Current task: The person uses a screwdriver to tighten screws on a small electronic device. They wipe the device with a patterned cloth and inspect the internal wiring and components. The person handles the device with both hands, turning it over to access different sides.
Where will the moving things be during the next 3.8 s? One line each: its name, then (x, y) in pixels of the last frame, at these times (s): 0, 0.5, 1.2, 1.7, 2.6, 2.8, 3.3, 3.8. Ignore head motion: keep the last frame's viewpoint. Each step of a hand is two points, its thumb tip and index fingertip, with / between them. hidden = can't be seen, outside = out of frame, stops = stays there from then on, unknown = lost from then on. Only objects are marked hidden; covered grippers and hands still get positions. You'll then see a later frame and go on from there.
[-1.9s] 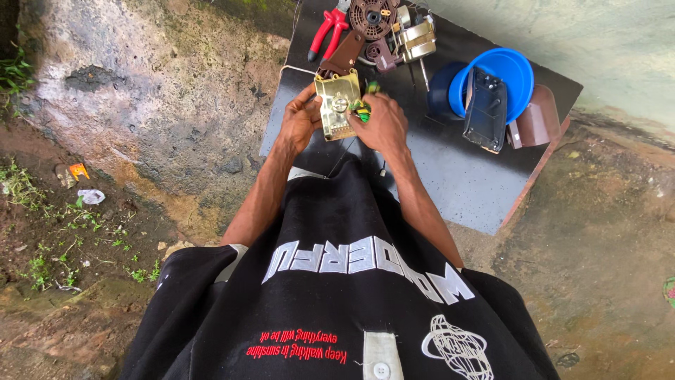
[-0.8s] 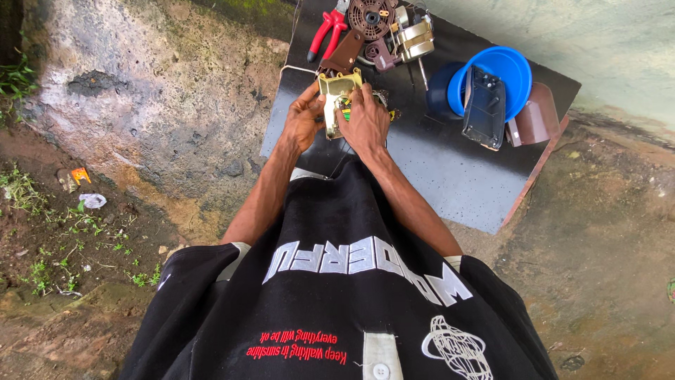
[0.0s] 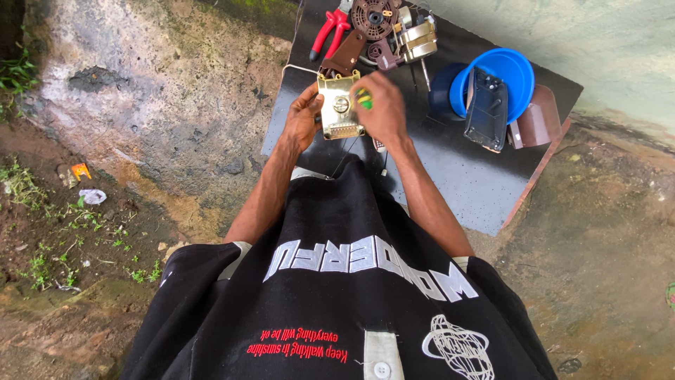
gold control panel: (340, 106) (335, 89) (340, 97) (343, 103) (337, 101) (335, 109) (336, 118) (334, 106)
green and yellow patterned cloth: (364, 99) (361, 109) (358, 91) (368, 90) (374, 99) (358, 110) (361, 93) (357, 112)
right hand: (352, 94)/(355, 87) (329, 141)/(324, 123) (319, 109)/(315, 88) (360, 91)/(367, 78) (364, 101)/(374, 85) (352, 114)/(355, 98) (354, 97)/(362, 83) (349, 117)/(357, 100)

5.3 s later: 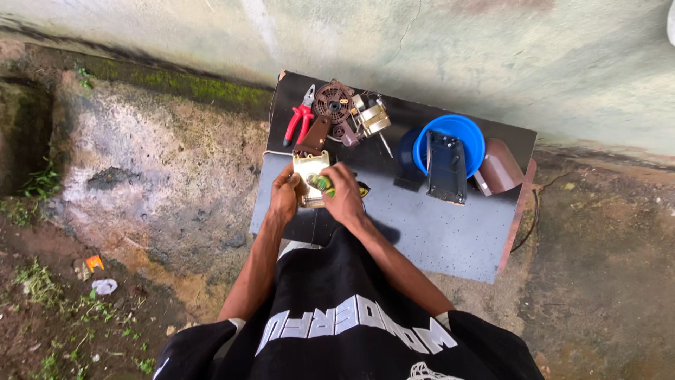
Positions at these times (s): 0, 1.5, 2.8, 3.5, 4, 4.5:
gold control panel: (310, 177) (301, 190) (291, 195) (282, 186) (291, 176) (290, 181)
green and yellow patterned cloth: (325, 185) (401, 182) (390, 182) stops
left hand: (299, 172)/(304, 159) (308, 190)/(296, 178) (278, 182)/(300, 180) (271, 176)/(290, 166) (282, 171)/(294, 148) (284, 175)/(292, 153)
right hand: (322, 186)/(324, 170) (355, 175)/(365, 161) (326, 167)/(324, 160) (322, 158)/(318, 147) (331, 148)/(332, 152) (324, 159)/(329, 161)

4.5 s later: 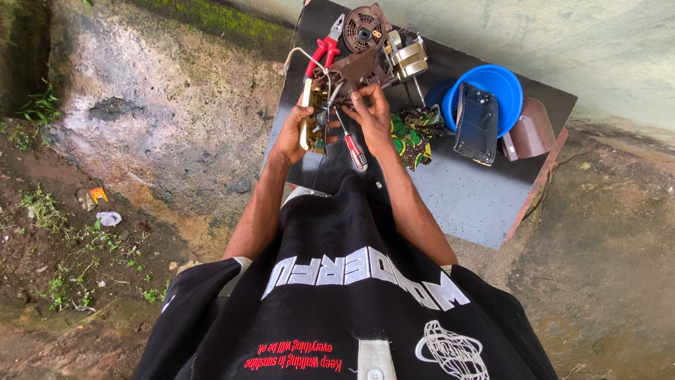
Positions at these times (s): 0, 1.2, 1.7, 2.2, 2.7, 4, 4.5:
gold control panel: (314, 117) (293, 104) (293, 99) (295, 92) (290, 82) (299, 53) (295, 47)
green and yellow patterned cloth: (415, 135) (415, 135) (408, 127) (396, 131) (343, 109) (321, 101) (304, 105)
brown plastic mounting bracket: (355, 74) (341, 72) (349, 67) stops
left hand: (310, 108)/(319, 86) (292, 99)/(307, 79) (294, 89)/(308, 78) (297, 87)/(314, 71) (291, 79)/(311, 71) (298, 55)/(319, 54) (295, 46)/(317, 50)
right hand: (354, 95)/(358, 99) (329, 81)/(337, 89) (379, 122)/(407, 103) (388, 120)/(407, 114) (321, 71)/(350, 65) (326, 59)/(332, 81) (318, 66)/(316, 67)

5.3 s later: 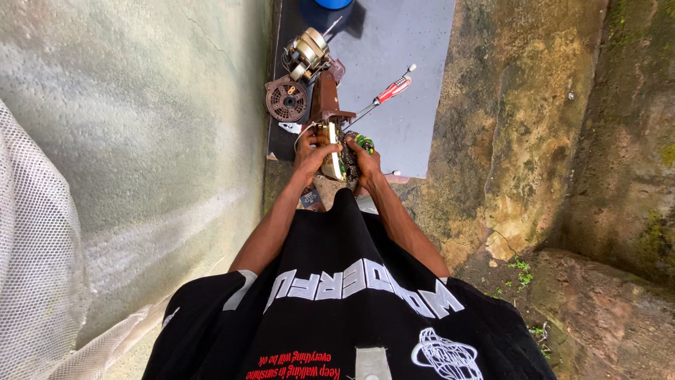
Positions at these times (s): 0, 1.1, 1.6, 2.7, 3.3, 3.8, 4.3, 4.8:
gold control panel: (334, 151) (326, 139) (328, 133) (338, 125) (327, 107) (326, 115) stops
green and yellow patterned cloth: (358, 151) (369, 121) (356, 110) (341, 50) (349, 31) (360, 33) (392, 69) (378, 85)
brown plastic mounting bracket: (327, 100) (329, 96) (334, 78) (329, 75) stops
metal fan motor: (307, 52) (307, 52) (307, 52) (311, 53) (333, 22) (338, 9) stops
left hand: (340, 148)/(313, 130) (326, 132)/(321, 121) (334, 126)/(327, 112) (342, 117)/(329, 102) (328, 97)/(322, 87) (326, 101)/(326, 98) (323, 100)/(330, 105) (328, 105)/(327, 100)
right hand: (349, 139)/(349, 143) (349, 115)/(354, 94) (350, 102)/(353, 93) (313, 54)/(316, 18) (330, 2)/outside (344, 1)/(372, 1) (391, 64)/(398, 56) (372, 78)/(395, 64)

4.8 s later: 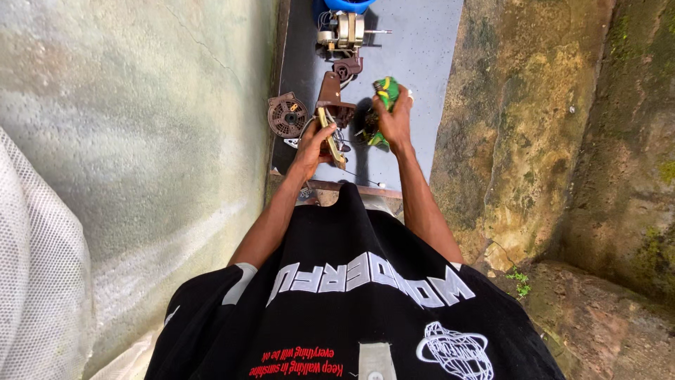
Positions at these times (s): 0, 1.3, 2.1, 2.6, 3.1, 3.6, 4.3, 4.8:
gold control panel: (331, 137) (341, 144) (354, 142) (349, 141) (357, 137) (369, 127) (373, 136) (376, 131)
green and yellow patterned cloth: (381, 108) (371, 163) stops
brown plastic mounting bracket: (332, 97) (332, 97) (336, 99) (330, 105) (340, 105) (343, 105) (348, 105) (352, 107)
left hand: (331, 128)/(330, 121) (308, 114)/(301, 115) (336, 101)/(335, 109) (326, 101)/(331, 108) (331, 96)/(341, 102) (341, 96)/(350, 103) (350, 94)/(367, 110) (342, 98)/(356, 108)
right hand: (375, 101)/(398, 87) (345, 148)/(344, 140) (363, 152)/(359, 140) (361, 152)/(355, 140) (367, 146)/(363, 133) (376, 125)/(375, 119) (377, 132)/(374, 123) (387, 137)/(392, 114)

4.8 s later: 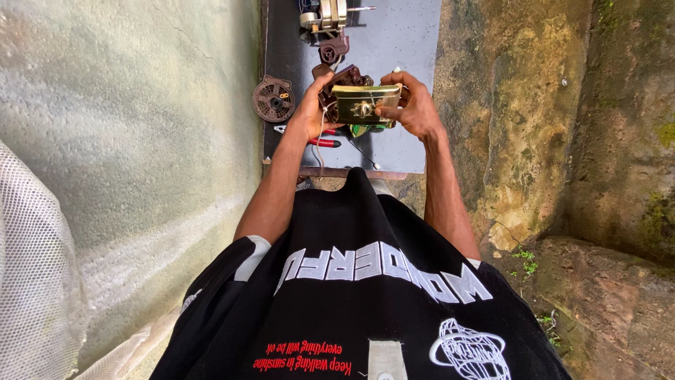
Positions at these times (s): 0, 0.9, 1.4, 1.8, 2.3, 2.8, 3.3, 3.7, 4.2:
gold control panel: (366, 104) (367, 109) (381, 101) (378, 94) (376, 88) (378, 88) (378, 95) (371, 100) (371, 97)
left hand: (328, 74)/(344, 86) (327, 85)/(341, 92) (330, 84)/(341, 94) (330, 82)/(340, 92) (332, 82)/(343, 96) (330, 77)/(339, 93) (334, 77)/(340, 92) (333, 81)/(324, 96) (328, 75)/(332, 97)
right hand: (378, 109)/(381, 85) (375, 96)/(381, 92) (364, 120)/(380, 71) (367, 116)/(376, 70) (367, 113)/(376, 54) (368, 116)/(388, 51) (370, 123)/(395, 68) stops

